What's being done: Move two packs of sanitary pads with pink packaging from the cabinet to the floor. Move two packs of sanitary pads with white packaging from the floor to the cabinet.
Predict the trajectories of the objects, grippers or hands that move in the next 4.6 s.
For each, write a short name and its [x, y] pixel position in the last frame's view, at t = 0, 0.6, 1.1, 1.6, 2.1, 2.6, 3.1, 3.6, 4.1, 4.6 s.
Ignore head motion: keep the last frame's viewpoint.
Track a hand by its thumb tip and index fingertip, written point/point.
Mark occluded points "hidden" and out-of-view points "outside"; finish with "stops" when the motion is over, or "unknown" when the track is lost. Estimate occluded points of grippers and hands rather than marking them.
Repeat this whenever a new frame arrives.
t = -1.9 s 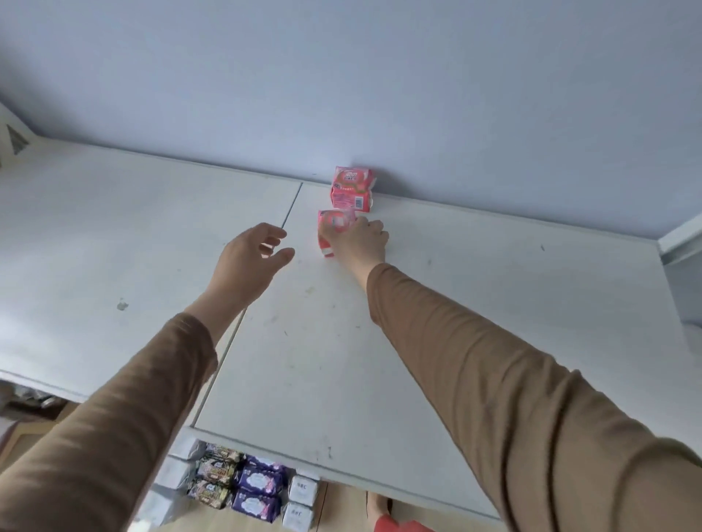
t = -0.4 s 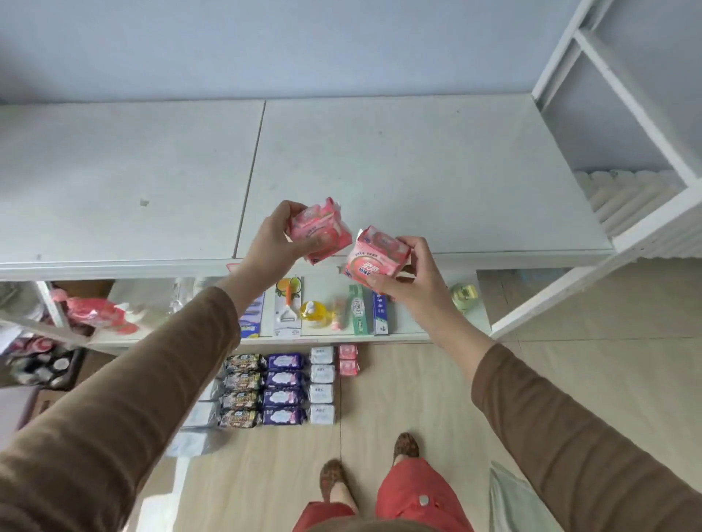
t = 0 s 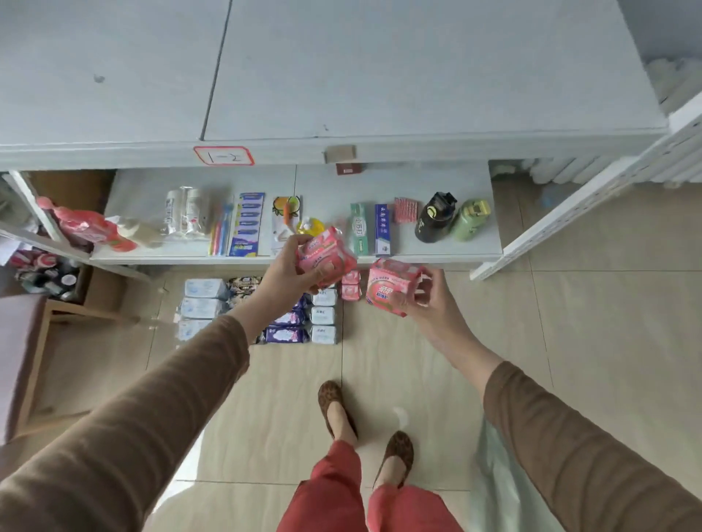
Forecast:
pink sanitary pad pack: [327, 257] [350, 324] [353, 309] stops
pink sanitary pad pack: [393, 285] [376, 348] [365, 336] [356, 328] [352, 324] stops
left hand: [330, 269]/[314, 246] [352, 337]/[348, 318] [354, 316]/[348, 301] [347, 317]/[344, 298] [337, 320]/[335, 307] [328, 331]/[328, 320] [264, 370]/[262, 352] [109, 425]/[110, 399] [93, 404]/[98, 382] [136, 369]/[139, 348]
right hand: [387, 296]/[409, 271] [372, 358]/[385, 343] [363, 345]/[372, 333] [358, 337]/[363, 326] [352, 332]/[358, 319] [358, 341]/[362, 324] [308, 365]/[310, 346] [165, 405]/[173, 383] [142, 390]/[151, 368] [172, 379]/[188, 354]

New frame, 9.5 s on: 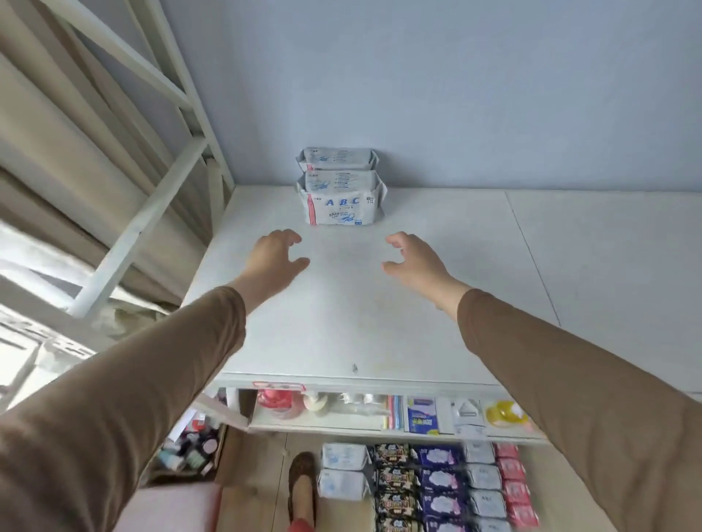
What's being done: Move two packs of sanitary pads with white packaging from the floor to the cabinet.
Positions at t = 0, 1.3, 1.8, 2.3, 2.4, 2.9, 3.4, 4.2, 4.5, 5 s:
white ABC sanitary pad pack: [344, 456] [344, 456] [344, 456] [349, 459] [348, 460] [322, 488] [281, 498] [336, 244] [337, 218] [333, 202]
white ABC sanitary pad pack: [343, 485] [343, 485] [343, 485] [332, 495] [331, 499] outside outside [377, 312] [352, 276] [336, 254]
left hand: [305, 259]/[297, 241] outside/[309, 507] [322, 478]/[322, 454] [338, 473]/[337, 438] [335, 473]/[333, 442] [308, 508]/[299, 469] [265, 516]/[253, 437] [312, 260]/[302, 219] [316, 233]/[309, 197] [307, 216]/[294, 184]
right hand: [384, 264]/[389, 242] outside/[371, 511] [356, 504]/[358, 473] [348, 512]/[350, 488] [347, 512]/[348, 492] outside/[370, 525] outside/[398, 516] [404, 332]/[416, 280] [377, 292]/[387, 250] [361, 266]/[369, 230]

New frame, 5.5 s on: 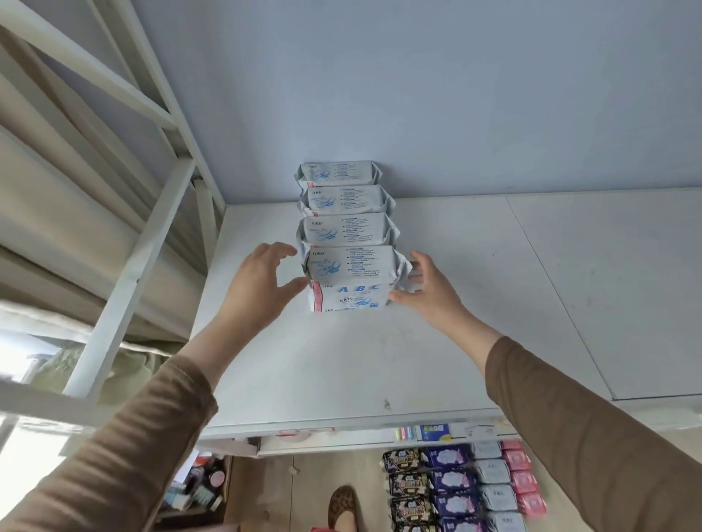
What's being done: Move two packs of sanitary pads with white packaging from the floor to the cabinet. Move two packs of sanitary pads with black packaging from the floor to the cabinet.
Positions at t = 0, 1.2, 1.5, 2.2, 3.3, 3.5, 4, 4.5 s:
black sanitary pad pack: [411, 509] [411, 509] [411, 509] [414, 510] outside [485, 462] [482, 233] [440, 174]
black sanitary pad pack: [416, 528] [416, 528] [416, 528] outside outside [581, 531] [550, 313] [483, 234]
left hand: [305, 278]/[294, 253] outside outside [402, 525]/[397, 496] outside/[399, 494] [434, 463]/[424, 418] [447, 239]/[434, 223] [420, 180]/[409, 172]
right hand: [387, 296]/[409, 255] outside outside outside outside/[551, 511] [591, 519]/[598, 459] [564, 317]/[562, 286] [493, 249]/[502, 229]

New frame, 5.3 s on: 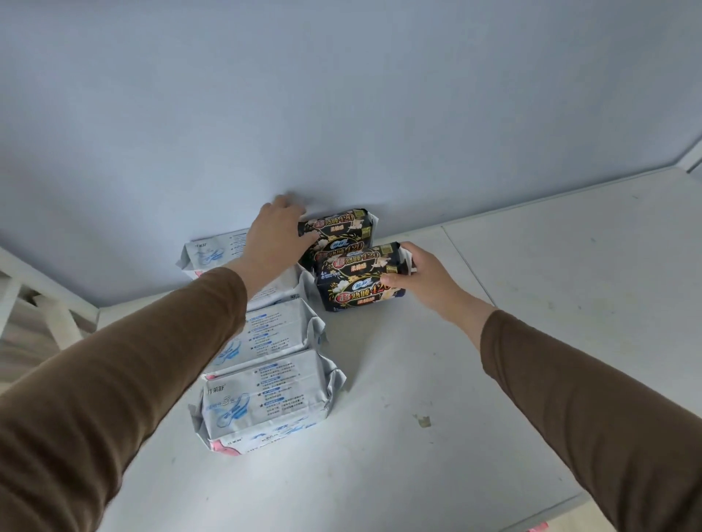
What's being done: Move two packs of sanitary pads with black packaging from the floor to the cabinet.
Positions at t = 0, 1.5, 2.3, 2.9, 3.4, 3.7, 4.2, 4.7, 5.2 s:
black sanitary pad pack: [361, 275] [340, 245] stops
black sanitary pad pack: [398, 521] [398, 521] [398, 521] [401, 520] outside outside outside [497, 433] [387, 299]
black sanitary pad pack: outside outside outside outside outside outside outside outside [470, 384]
left hand: [317, 233]/[303, 216] outside/[473, 526] outside outside/[383, 513] outside outside outside [501, 499]/[466, 457] [376, 320]/[357, 282]
right hand: [382, 280]/[385, 256] [592, 528]/[573, 494] outside outside/[416, 529] outside outside outside outside/[633, 481] [508, 393]/[503, 350]

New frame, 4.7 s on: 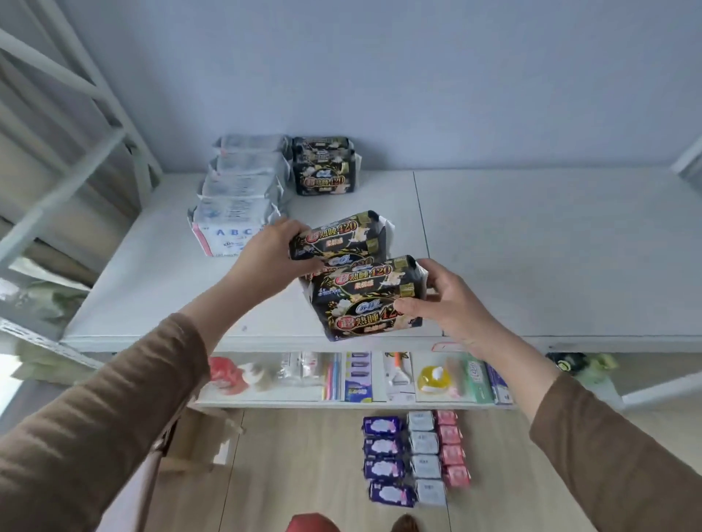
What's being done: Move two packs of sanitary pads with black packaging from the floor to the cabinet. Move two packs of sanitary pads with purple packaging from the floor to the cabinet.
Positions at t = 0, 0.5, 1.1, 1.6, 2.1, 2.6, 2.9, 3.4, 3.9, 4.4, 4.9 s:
black sanitary pad pack: [340, 241] [332, 191] [326, 184] stops
black sanitary pad pack: [367, 297] [348, 230] [329, 217] [324, 210] stops
purple sanitary pad pack: [384, 468] [384, 468] [384, 468] [384, 468] [384, 468] [384, 468] [384, 468] [384, 468] [389, 471] [381, 482] [359, 472]
purple sanitary pad pack: [392, 495] [392, 495] [392, 495] [392, 495] [392, 495] [392, 495] [392, 495] [392, 495] [388, 496] [391, 520] [398, 524]
left hand: [322, 265]/[312, 242] [314, 194]/[310, 169] [308, 190]/[301, 168] [277, 187]/[277, 176] [307, 248]/[305, 231] [353, 415]/[351, 391] [351, 493]/[351, 469] [369, 524]/[368, 500] [379, 477]/[372, 458] [368, 493]/[363, 475] [343, 495]/[337, 456]
right hand: [395, 305]/[399, 271] [365, 235]/[378, 215] [344, 223]/[356, 205] [338, 214]/[350, 197] [374, 256]/[378, 233] [420, 414]/[419, 387] [418, 493]/[417, 465] [419, 531]/[420, 502] [408, 503]/[406, 494] outside/[407, 516] outside/[424, 488]

